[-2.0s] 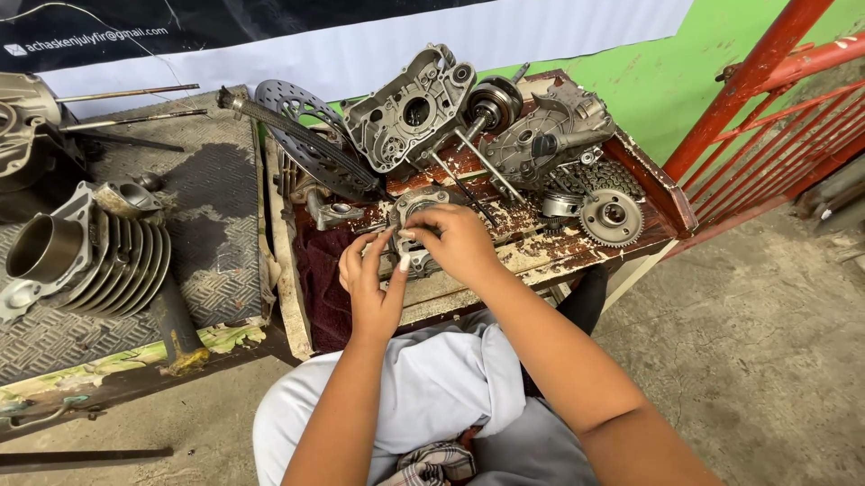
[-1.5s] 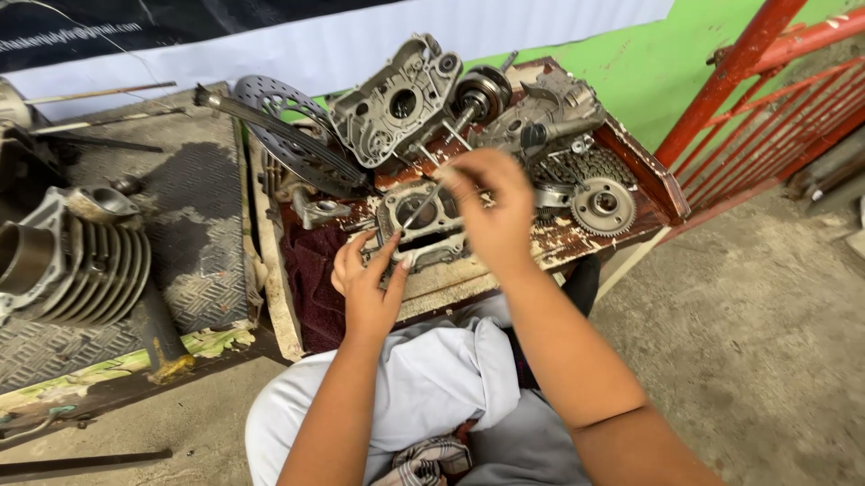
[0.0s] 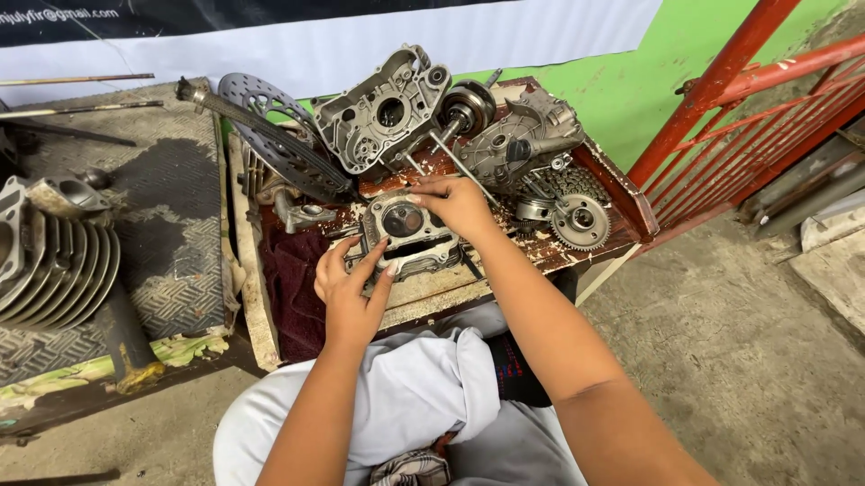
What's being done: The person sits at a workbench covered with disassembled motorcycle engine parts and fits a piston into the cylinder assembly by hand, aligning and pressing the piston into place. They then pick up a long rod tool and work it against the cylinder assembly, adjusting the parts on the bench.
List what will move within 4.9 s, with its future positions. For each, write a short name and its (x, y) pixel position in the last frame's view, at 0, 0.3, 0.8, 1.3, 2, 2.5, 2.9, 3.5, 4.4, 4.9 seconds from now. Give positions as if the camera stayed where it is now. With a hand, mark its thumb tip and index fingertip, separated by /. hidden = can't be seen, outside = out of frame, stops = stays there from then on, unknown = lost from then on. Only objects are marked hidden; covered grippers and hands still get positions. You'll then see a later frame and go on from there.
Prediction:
thin metal head gasket: (408, 229) (408, 228) (409, 228) (409, 227) (406, 230) (401, 231) (407, 227) (409, 227) (423, 227) (502, 201)
left hand: (392, 273)/(386, 245) (392, 271)/(385, 246) (392, 271)/(387, 246) (394, 268)/(387, 244) (392, 268)/(387, 243) (396, 269)/(389, 242) (402, 273)/(391, 243) (407, 274)/(375, 239) (414, 282)/(389, 243) (404, 268)/(373, 232)
right hand: (414, 201)/(413, 189) (414, 196)/(412, 188) (409, 186)/(412, 180) (530, 153)/(543, 147) (404, 205)/(404, 194) (372, 198)/(375, 188) (507, 148)/(509, 138) (483, 225)/(488, 196) (444, 281)/(456, 218) (509, 248)/(534, 212)

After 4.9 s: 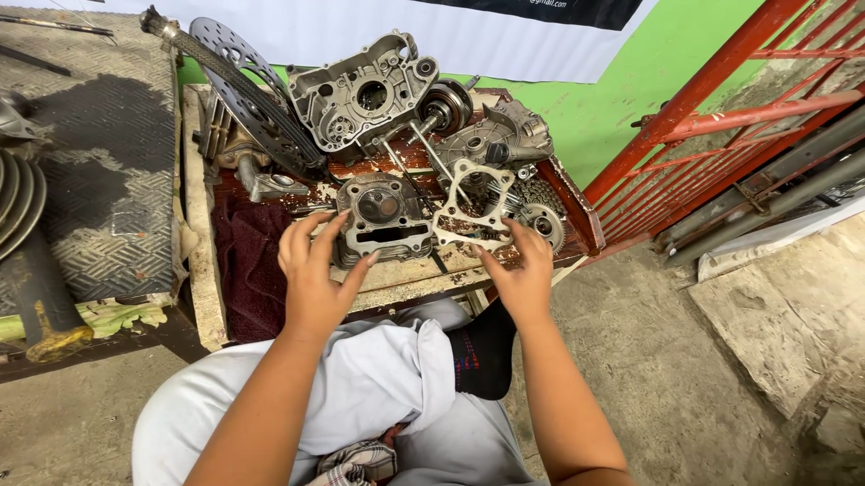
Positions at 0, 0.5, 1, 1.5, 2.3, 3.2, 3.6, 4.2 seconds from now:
thin metal head gasket: (476, 205) (424, 211) (383, 221) stops
left hand: (373, 259)/(346, 216) (381, 273)/(341, 218) (369, 263)/(350, 225) (365, 259)/(354, 226) stops
right hand: (477, 251)/(505, 220) (438, 257)/(458, 213) (409, 264)/(415, 217) (405, 259)/(420, 209) (406, 253)/(418, 212) (414, 251)/(435, 215) (424, 249)/(449, 215) (419, 250)/(433, 220)

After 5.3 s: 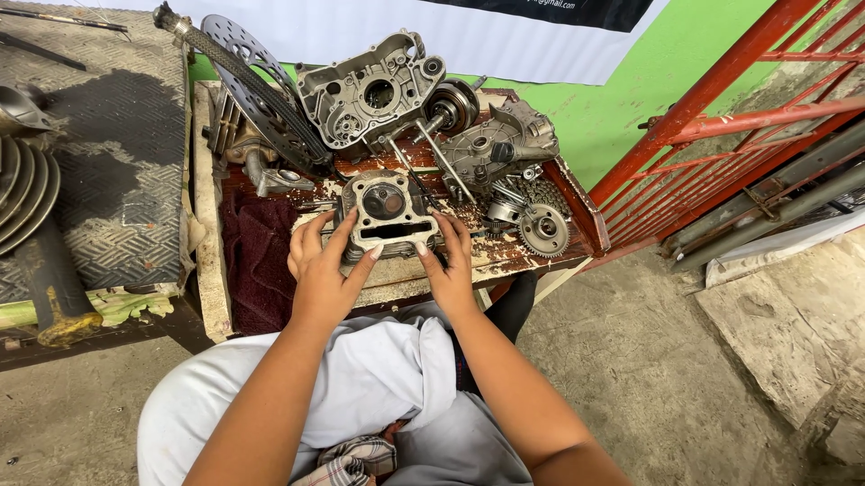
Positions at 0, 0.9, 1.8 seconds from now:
thin metal head gasket: (389, 215) (465, 209) (496, 236)
left hand: (377, 253)/(358, 215) (377, 255)/(361, 214) (370, 261)/(339, 214)
right hand: (418, 247)/(436, 214) (480, 233)/(503, 215) (507, 232)/(512, 223)

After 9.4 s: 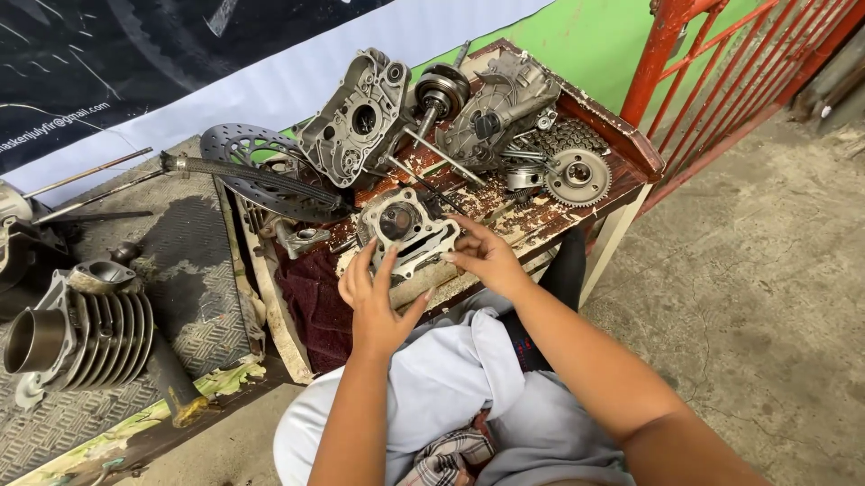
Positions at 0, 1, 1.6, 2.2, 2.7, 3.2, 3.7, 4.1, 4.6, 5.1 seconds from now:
thin metal head gasket: (408, 231) (403, 233) (403, 231) (399, 231) (402, 231) (404, 226) (404, 226) (404, 228) (405, 225) (307, 262)
long black chain guide rod: (446, 209) (446, 209) (446, 209) (446, 209) (446, 209) (446, 209) (446, 209) (446, 209) (462, 219) (460, 236)
left hand: (424, 290)/(389, 245) (402, 275)/(383, 249) (398, 273)/(380, 250) (389, 274)/(370, 250) (393, 274)/(380, 249) (343, 270)/(342, 254) (349, 270)/(350, 258) (399, 272)/(384, 249) (404, 270)/(388, 246) (275, 293)/(273, 271)
right hand: (450, 257)/(452, 216) (451, 250)/(444, 218) (459, 243)/(459, 212) (467, 235)/(468, 212) (468, 235)/(471, 213) (468, 247)/(478, 228) (470, 242)/(481, 231) (471, 242)/(479, 229) (470, 227)/(478, 224) (478, 223)/(489, 220)

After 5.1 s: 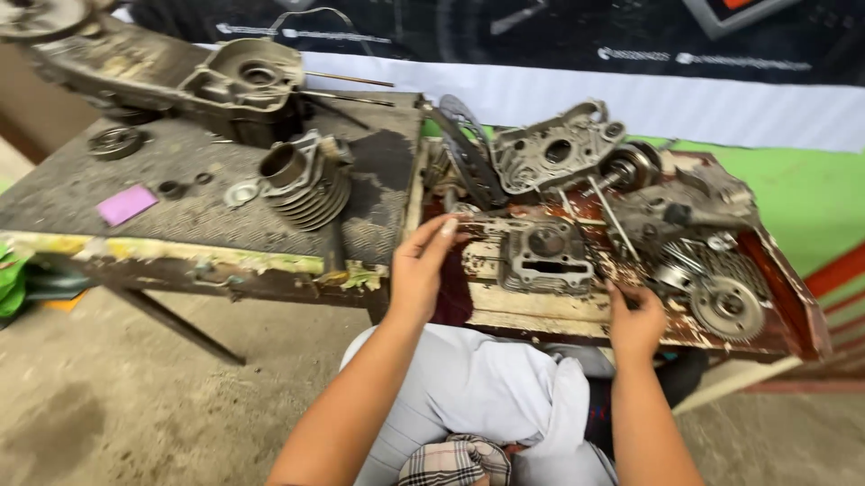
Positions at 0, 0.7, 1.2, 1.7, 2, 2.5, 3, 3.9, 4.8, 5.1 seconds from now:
thin metal head gasket: (466, 227) (180, 168) (226, 182) stops
long black chain guide rod: (611, 279) (606, 276) (635, 267) (684, 287) (676, 270) (751, 263) (701, 238) (707, 297) (708, 273) (722, 229)
left hand: (448, 232)/(454, 216) (193, 203)/(162, 184) (378, 195)/(372, 157) (516, 272)/(520, 248) (491, 260)/(493, 242) (500, 265)/(494, 258) (509, 273)/(507, 270) stops
right hand: (610, 285)/(620, 289) (609, 283)/(615, 273) (665, 277)/(661, 272) (688, 275)/(680, 268) (626, 280)/(633, 274) (658, 275)/(633, 283) (624, 259)/(608, 272) (692, 298)/(687, 290) (652, 274)/(644, 283) (615, 254)/(612, 255)

